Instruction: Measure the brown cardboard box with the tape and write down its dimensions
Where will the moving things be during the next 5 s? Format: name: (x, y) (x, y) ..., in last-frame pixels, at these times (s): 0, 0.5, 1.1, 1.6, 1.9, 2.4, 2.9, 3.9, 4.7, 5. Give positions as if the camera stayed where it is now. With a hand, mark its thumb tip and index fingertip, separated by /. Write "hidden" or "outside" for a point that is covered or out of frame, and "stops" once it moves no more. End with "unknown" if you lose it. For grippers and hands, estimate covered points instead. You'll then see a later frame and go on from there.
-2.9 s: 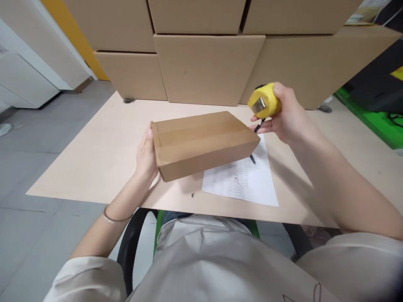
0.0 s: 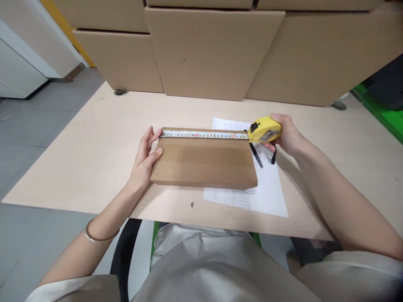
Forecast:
yellow tape measure: (264, 130) (267, 131) (267, 132) (266, 134) (266, 134) (267, 136) (267, 134) (197, 157) stops
black pen: (256, 155) (256, 155) (256, 155) (256, 155) (256, 155) (256, 155) (256, 155) (256, 155) (299, 151) (301, 164)
left hand: (163, 149)/(154, 126) (163, 150)/(155, 127) (163, 150)/(154, 126) (160, 151)/(150, 127) (160, 153)/(150, 128) (160, 154)/(150, 129) (161, 153)/(144, 127) (162, 147)/(162, 138) (161, 146)/(161, 136) (164, 143)/(164, 125)
right hand: (263, 117)/(259, 134) (265, 118)/(260, 135) (265, 119)/(258, 135) (264, 121)/(261, 137) (263, 123)/(264, 138) (265, 124)/(262, 138) (265, 122)/(265, 136) (189, 176)/(193, 151) (265, 156)/(273, 161) (259, 164)/(270, 166)

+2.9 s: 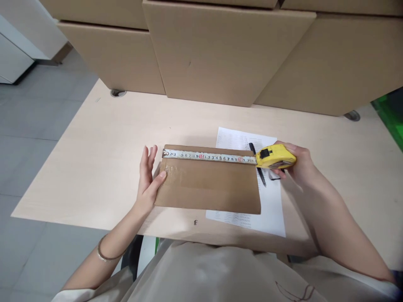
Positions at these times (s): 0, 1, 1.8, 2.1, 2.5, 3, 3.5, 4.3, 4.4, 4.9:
flat brown cardboard box: (209, 178) (204, 176) (202, 174) stops
yellow tape measure: (276, 157) (203, 182) (207, 183) stops
black pen: (259, 168) (259, 168) (308, 174) (307, 187) (309, 190) (311, 190) (313, 190) (316, 191) stops
left hand: (166, 173)/(147, 145) (166, 167)/(166, 151) (166, 165)/(164, 149) (168, 160)/(167, 137) (172, 144)/(173, 139) stops
right hand: (275, 146)/(273, 160) (195, 203)/(199, 178) (271, 180)/(277, 181) (263, 186)/(274, 185) (259, 186)/(274, 189) (260, 187)/(276, 191) (260, 187)/(277, 191) stops

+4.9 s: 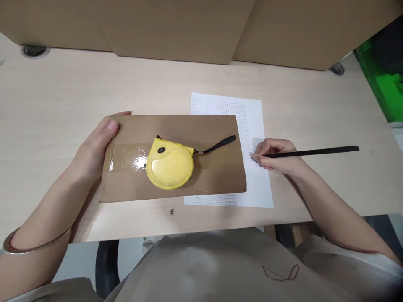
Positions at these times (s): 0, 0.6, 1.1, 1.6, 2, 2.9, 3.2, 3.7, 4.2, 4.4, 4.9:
flat brown cardboard box: (174, 157) (174, 156) (177, 154) (181, 152) (185, 153) (146, 149) (182, 153) (186, 150) (195, 152) (196, 152) (184, 151)
yellow tape measure: (170, 164) (170, 164) (170, 164) (170, 164) (237, 131) (276, 15) (231, 52) outside (234, 33) (248, 47) (226, 3)
black pen: (307, 153) (309, 154) (253, 127) (247, 140) stops
left hand: (121, 120)/(128, 115) (120, 119)/(127, 114) (121, 118)/(131, 114) (104, 114)/(132, 129) (128, 140)/(127, 124) (68, 243)/outside (179, 250)/(150, 212) (169, 94)/(128, 19) (171, 106)/(146, 30) (170, 105)/(161, 38) (165, 98)/(126, 20)
right hand: (243, 159)/(264, 161) (245, 159)/(266, 161) (247, 140)/(269, 155) (215, 141)/(229, 131) (209, 153)/(230, 126) outside/(229, 60) outside/(218, 56) unknown

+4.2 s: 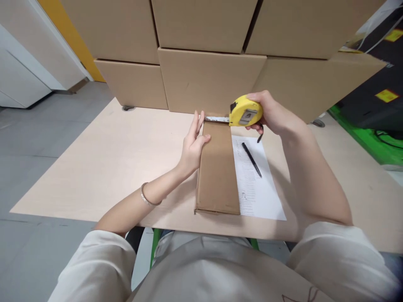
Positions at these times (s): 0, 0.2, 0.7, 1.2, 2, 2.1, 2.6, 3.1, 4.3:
flat brown cardboard box: (217, 165) (218, 165) (210, 164) (179, 164) (207, 173) (208, 174) stops
yellow tape measure: (240, 113) (246, 116) (236, 107) (261, 121) (220, 136) (202, 131) (217, 134) (243, 138) (243, 136)
left hand: (207, 137)/(200, 107) (207, 137)/(206, 109) (206, 133)/(192, 103) (178, 143)/(174, 126) (191, 151)/(179, 136) (192, 147)/(176, 130) (190, 147)/(175, 128) (190, 147)/(180, 129) (190, 147)/(180, 131)

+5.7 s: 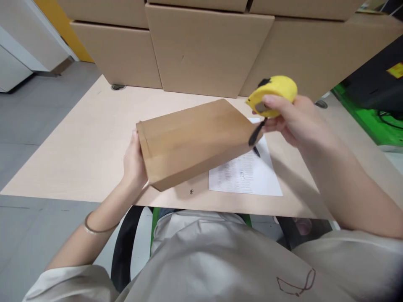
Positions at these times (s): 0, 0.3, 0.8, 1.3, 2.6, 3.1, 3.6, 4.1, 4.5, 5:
flat brown cardboard box: (198, 143) (202, 151) (204, 154) (206, 157) (204, 152) (204, 153) (203, 152) (201, 152) stops
yellow tape measure: (273, 96) (275, 146) (214, 114) (171, 119) (263, 128) (215, 110) (213, 142) stops
black pen: (256, 151) (256, 151) (256, 151) (256, 151) (256, 151) (256, 151) (256, 151) (251, 137) (298, 152) (298, 151)
left hand: (136, 126)/(151, 122) (164, 117)/(174, 120) (174, 139)/(167, 120) (170, 141)/(152, 112) (169, 140)/(159, 117) (169, 138)/(157, 119) (170, 136)/(166, 123) stops
right hand: (255, 99)/(256, 102) (260, 148)/(253, 150) (197, 110)/(205, 113) (155, 126)/(170, 120) (251, 132)/(257, 130) (198, 118)/(212, 112) (206, 157)/(209, 140) (250, 145)/(263, 153) (255, 156)/(267, 154) (253, 159)/(266, 160)

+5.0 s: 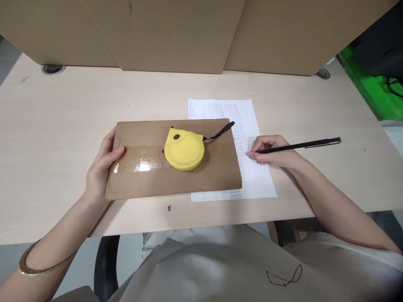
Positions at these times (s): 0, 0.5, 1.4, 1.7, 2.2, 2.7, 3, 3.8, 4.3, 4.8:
flat brown cardboard box: (174, 159) (174, 159) (175, 158) (175, 158) (175, 158) (175, 158) (175, 158) (178, 156) (180, 157) (160, 143)
yellow tape measure: (184, 148) (184, 148) (184, 148) (184, 148) (184, 148) (184, 148) (184, 148) (184, 148) (226, 125) (267, 81)
black pen: (296, 146) (297, 145) (299, 146) (300, 146) (300, 145) (303, 144) (301, 145) (248, 153) stops
left hand: (126, 143)/(124, 125) (127, 144)/(124, 126) (127, 145)/(123, 126) (126, 145)/(123, 125) (127, 145)/(123, 125) (127, 145)/(124, 125) (126, 145)/(123, 125) (128, 145)/(127, 126) (114, 136)/(126, 126) (73, 126)/(104, 127)
right hand: (241, 157)/(257, 156) (242, 158)/(258, 157) (244, 157)/(260, 155) (244, 158)/(260, 157) (242, 157)/(262, 156) (244, 156)/(264, 156) (242, 156)/(264, 156) (234, 132)/(248, 140) (202, 138)/(219, 125) (280, 39)/(239, 77)

